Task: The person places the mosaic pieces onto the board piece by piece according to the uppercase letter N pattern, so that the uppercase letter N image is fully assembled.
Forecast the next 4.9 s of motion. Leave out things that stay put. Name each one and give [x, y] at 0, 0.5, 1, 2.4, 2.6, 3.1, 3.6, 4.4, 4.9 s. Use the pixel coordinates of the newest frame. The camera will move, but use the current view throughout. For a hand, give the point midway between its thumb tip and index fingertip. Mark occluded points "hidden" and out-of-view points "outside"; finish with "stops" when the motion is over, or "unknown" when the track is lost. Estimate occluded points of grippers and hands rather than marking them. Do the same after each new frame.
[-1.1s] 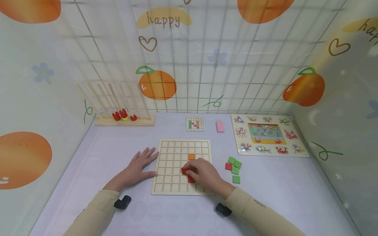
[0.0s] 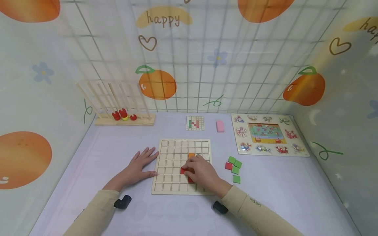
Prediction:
red square mosaic tile: [229, 166] [229, 166] [229, 166] [228, 166] [228, 166] [222, 167] [218, 167] stops
right hand: [182, 171] [182, 171] [185, 170] [226, 167] [227, 167] [220, 167] [215, 167] stops

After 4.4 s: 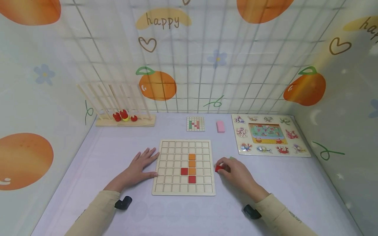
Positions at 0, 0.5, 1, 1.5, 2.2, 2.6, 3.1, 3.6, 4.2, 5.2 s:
red square mosaic tile: [219, 168] [218, 167] [210, 163] [199, 162] [184, 164] [179, 164] stops
right hand: [216, 169] [215, 166] [209, 163] [197, 162] [182, 163] [178, 163] [175, 164] [176, 164] [176, 163] [199, 164]

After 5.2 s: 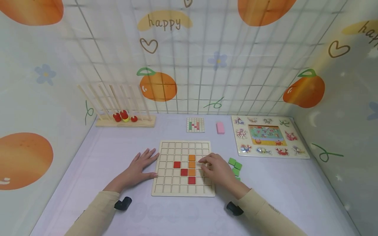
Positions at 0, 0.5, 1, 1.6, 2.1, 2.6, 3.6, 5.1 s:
green square mosaic tile: [232, 161] [232, 161] [232, 161] [221, 163] [218, 164] [218, 164] [204, 160] [175, 156]
right hand: [199, 165] [217, 164] [229, 161] [219, 163] [217, 164] [217, 164] [203, 160] [173, 155]

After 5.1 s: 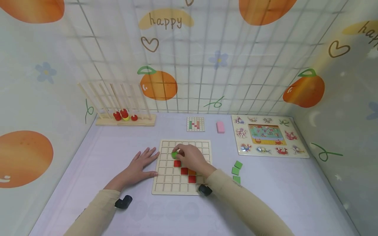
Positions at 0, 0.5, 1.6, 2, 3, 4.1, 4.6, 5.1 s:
green square mosaic tile: [236, 179] [236, 179] [236, 179] [236, 179] hidden [233, 179] [223, 172] [221, 167]
right hand: [173, 154] [169, 156] [172, 154] [180, 157] [211, 167] [230, 180] [220, 172] [219, 168]

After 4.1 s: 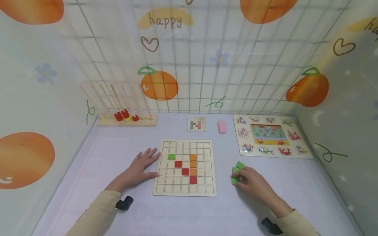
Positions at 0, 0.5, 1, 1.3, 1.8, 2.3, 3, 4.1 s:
green square mosaic tile: [235, 180] [224, 172] [222, 168] [222, 168] [216, 165] [204, 163] [187, 161] [170, 164]
right hand: [232, 181] [222, 173] [220, 168] [220, 168] [215, 165] [203, 163] [186, 160] [169, 164]

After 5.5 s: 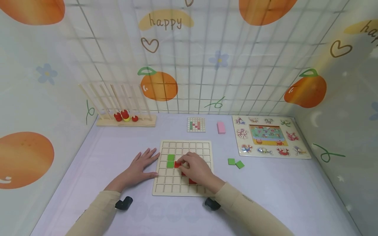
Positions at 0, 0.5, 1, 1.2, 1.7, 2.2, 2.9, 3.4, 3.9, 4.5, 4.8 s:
green square mosaic tile: [232, 161] [232, 161] [232, 161] [232, 161] [231, 161] [222, 164] [220, 165] [213, 164] [200, 166] [187, 168] [180, 169]
right hand: [177, 165] [193, 167] [217, 163] [225, 162] [230, 161] [220, 164] [219, 164] [213, 163] [200, 165] [186, 167] [180, 167]

